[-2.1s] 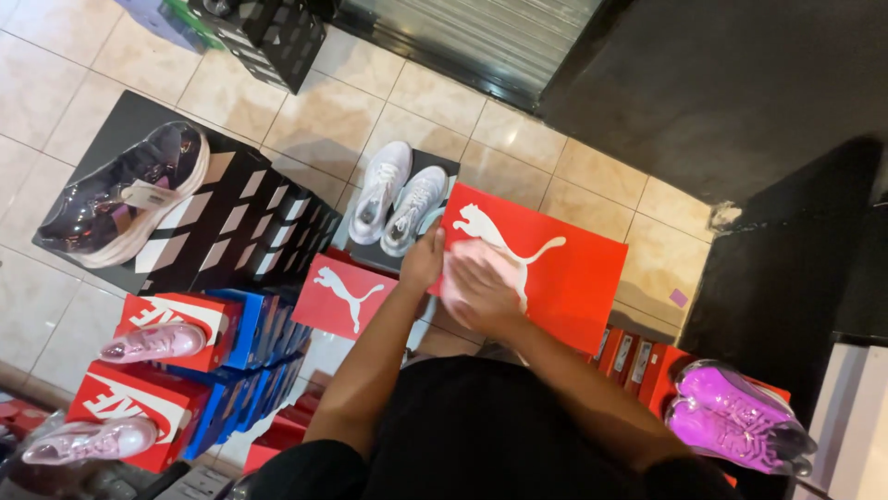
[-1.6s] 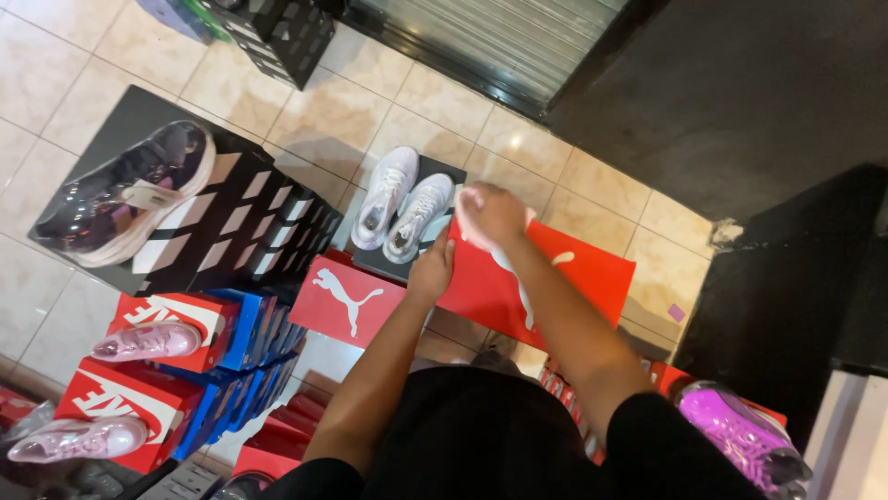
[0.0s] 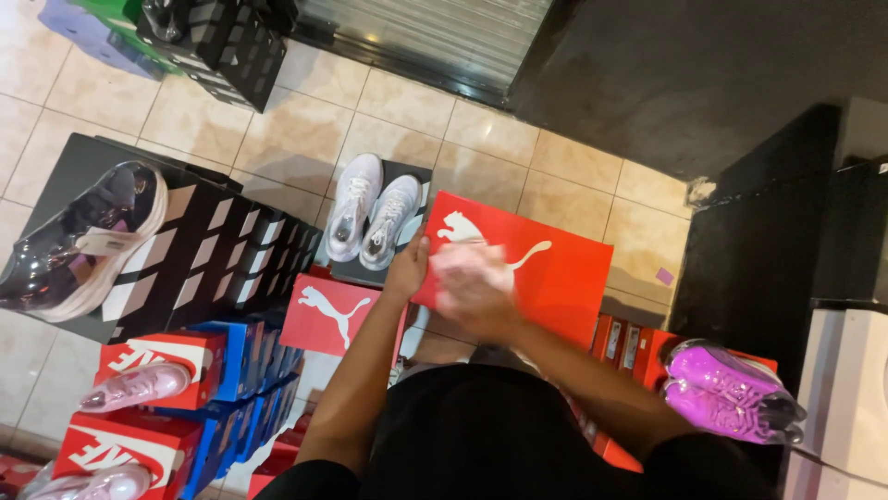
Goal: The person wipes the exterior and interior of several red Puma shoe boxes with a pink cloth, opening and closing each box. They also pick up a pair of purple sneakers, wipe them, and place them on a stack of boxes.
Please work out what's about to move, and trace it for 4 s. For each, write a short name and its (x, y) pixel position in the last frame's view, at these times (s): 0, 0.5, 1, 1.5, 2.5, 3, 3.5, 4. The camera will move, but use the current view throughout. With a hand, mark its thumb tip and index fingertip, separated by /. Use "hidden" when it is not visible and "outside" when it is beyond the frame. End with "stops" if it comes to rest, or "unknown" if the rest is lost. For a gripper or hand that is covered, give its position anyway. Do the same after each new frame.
pink cloth: (470, 267) (468, 239) (508, 253) (550, 260) (574, 321) (581, 322) (419, 320) (424, 267)
red Puma shoe box: (516, 269) (518, 268) (512, 260) (508, 252) (522, 245) (521, 243) (517, 236) (510, 237)
left hand: (426, 236)/(425, 225) (424, 232)/(425, 223) (432, 231)/(425, 220) (427, 226)/(417, 225) (449, 214)/(439, 207) (446, 220)/(437, 206) (441, 214)/(430, 201) (420, 273)/(416, 250)
right hand: (447, 314)/(436, 300) (441, 277)/(434, 252) (480, 282)/(476, 270) (520, 286)/(518, 264) (571, 317)/(562, 293) (456, 281)/(446, 277) (438, 300)/(429, 293) (503, 295)/(491, 281)

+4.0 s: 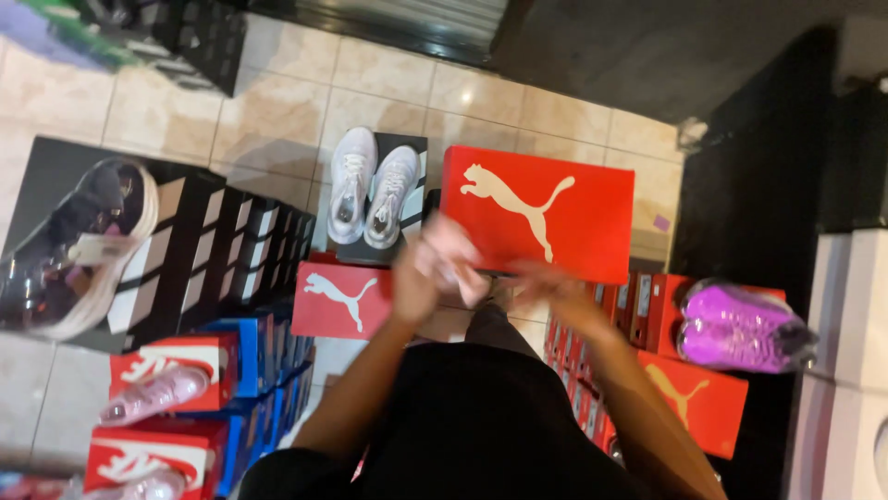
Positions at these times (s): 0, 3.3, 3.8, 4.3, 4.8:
pink cloth: (450, 257) (475, 87) (518, 94) (358, 249) (433, 250)
red Puma shoe box: (537, 214) (495, 193) (488, 198) (531, 229) (546, 219)
left hand: (447, 263)/(439, 240) (485, 96)/(480, 68) (525, 111)/(528, 98) (370, 224)/(380, 217) (456, 227)/(446, 228)
right hand: (540, 276)/(520, 262) (593, 184)/(583, 169) (583, 195)/(574, 179) (664, 193)/(629, 200) (613, 206)/(620, 210)

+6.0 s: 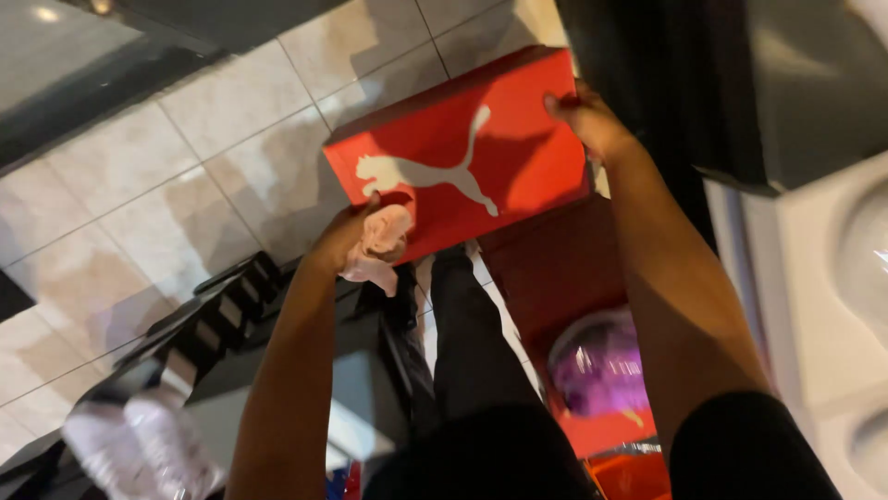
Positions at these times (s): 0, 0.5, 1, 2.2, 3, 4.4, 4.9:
pink cloth: (380, 243) (456, 191) (466, 180) (439, 139) (383, 300) (379, 354) (418, 338)
red Puma shoe box: (458, 157) (492, 137) (502, 121) (516, 143) stops
left hand: (383, 202)/(385, 214) (443, 168)/(456, 173) (463, 182)/(460, 167) (411, 128)/(422, 146) (329, 301)/(295, 291) (288, 346)/(283, 355) (277, 388)/(276, 391)
right hand: (545, 93)/(549, 92) (532, 84)/(539, 74) (528, 62)/(542, 51) (459, 138)/(441, 140) (402, 335)/(377, 322) (375, 353)/(361, 355) (413, 349)/(417, 347)

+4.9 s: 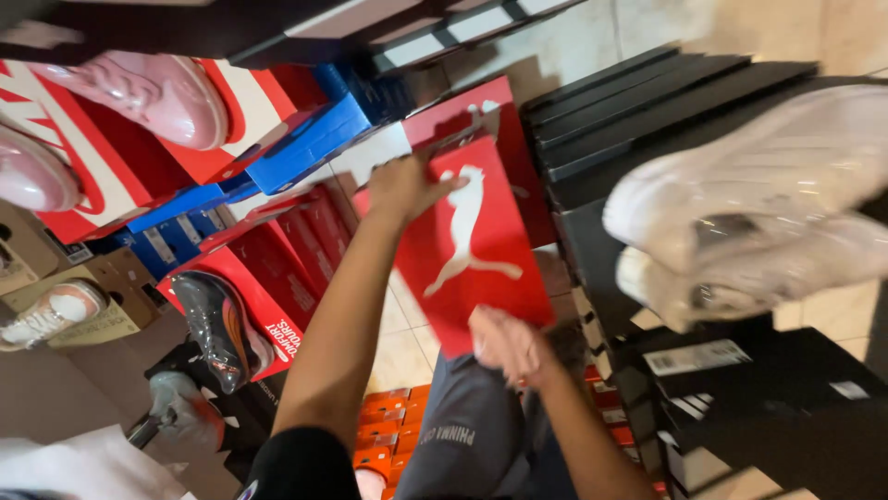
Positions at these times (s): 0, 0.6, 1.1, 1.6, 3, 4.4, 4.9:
pink cloth: (499, 342) outside outside outside outside outside outside
red Puma shoe box: (461, 247) outside outside (799, 478) outside outside outside
left hand: (463, 184)/(432, 156) (500, 332)/(459, 177) (851, 421)/(797, 339) (875, 355)/(822, 278) (863, 442)/(876, 313) outside outside
right hand: (488, 340)/(475, 329) outside outside outside outside outside outside

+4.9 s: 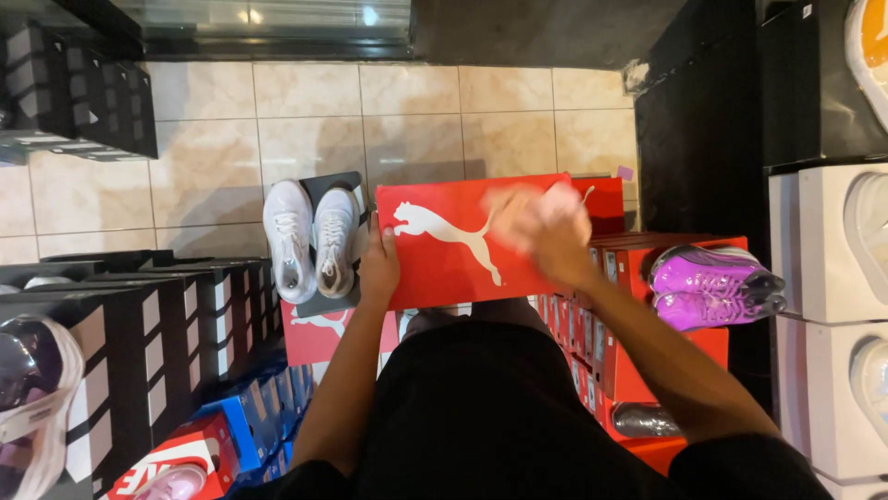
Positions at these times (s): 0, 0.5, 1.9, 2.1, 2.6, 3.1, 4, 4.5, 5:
pink cloth: (541, 212) (540, 227) (464, 308) (485, 302) (461, 301) (459, 320) (382, 264) (396, 317) (518, 293)
red Puma shoe box: (476, 240) (472, 238) (477, 235) (480, 231) (477, 223) (481, 225) (492, 225) (493, 225) (464, 239)
left hand: (386, 230)/(371, 215) (387, 230)/(370, 213) (408, 228)/(374, 216) (411, 224)/(375, 213) (406, 221)/(373, 213) (412, 221)/(376, 209) (399, 266)/(376, 248) (406, 309)/(401, 314) (526, 295)/(515, 284)
right hand: (512, 240)/(493, 222) (521, 247)/(519, 229) (443, 306)/(451, 292) (437, 291)/(454, 275) (470, 287)/(459, 285) (467, 316)/(472, 317) (533, 229)/(569, 186) (544, 225)/(574, 186) (520, 245)/(543, 201)

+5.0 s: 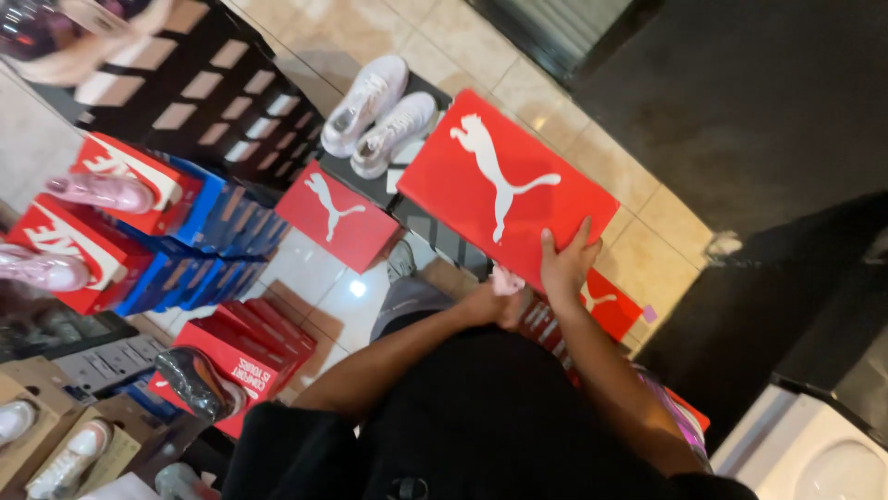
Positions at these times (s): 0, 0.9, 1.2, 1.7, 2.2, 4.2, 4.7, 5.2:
pink cloth: (506, 281) (390, 157) (395, 140) (392, 165) (390, 154) (625, 138) (517, 48) (552, 93)
red Puma shoe box: (508, 192) (504, 199) (486, 206) (482, 227) (486, 218) (504, 163) stops
left hand: (511, 287)/(510, 272) (404, 150)/(405, 157) (419, 110)/(405, 126) (429, 137)/(411, 147) (423, 140)/(411, 152) (612, 145)/(629, 135) (524, 79)/(539, 61) (553, 113)/(570, 87)
right hand: (544, 232)/(590, 216) (545, 233)/(595, 217) (603, 234)/(603, 237) (579, 239)/(565, 245) (579, 255)/(562, 259) (570, 211)/(590, 189) stops

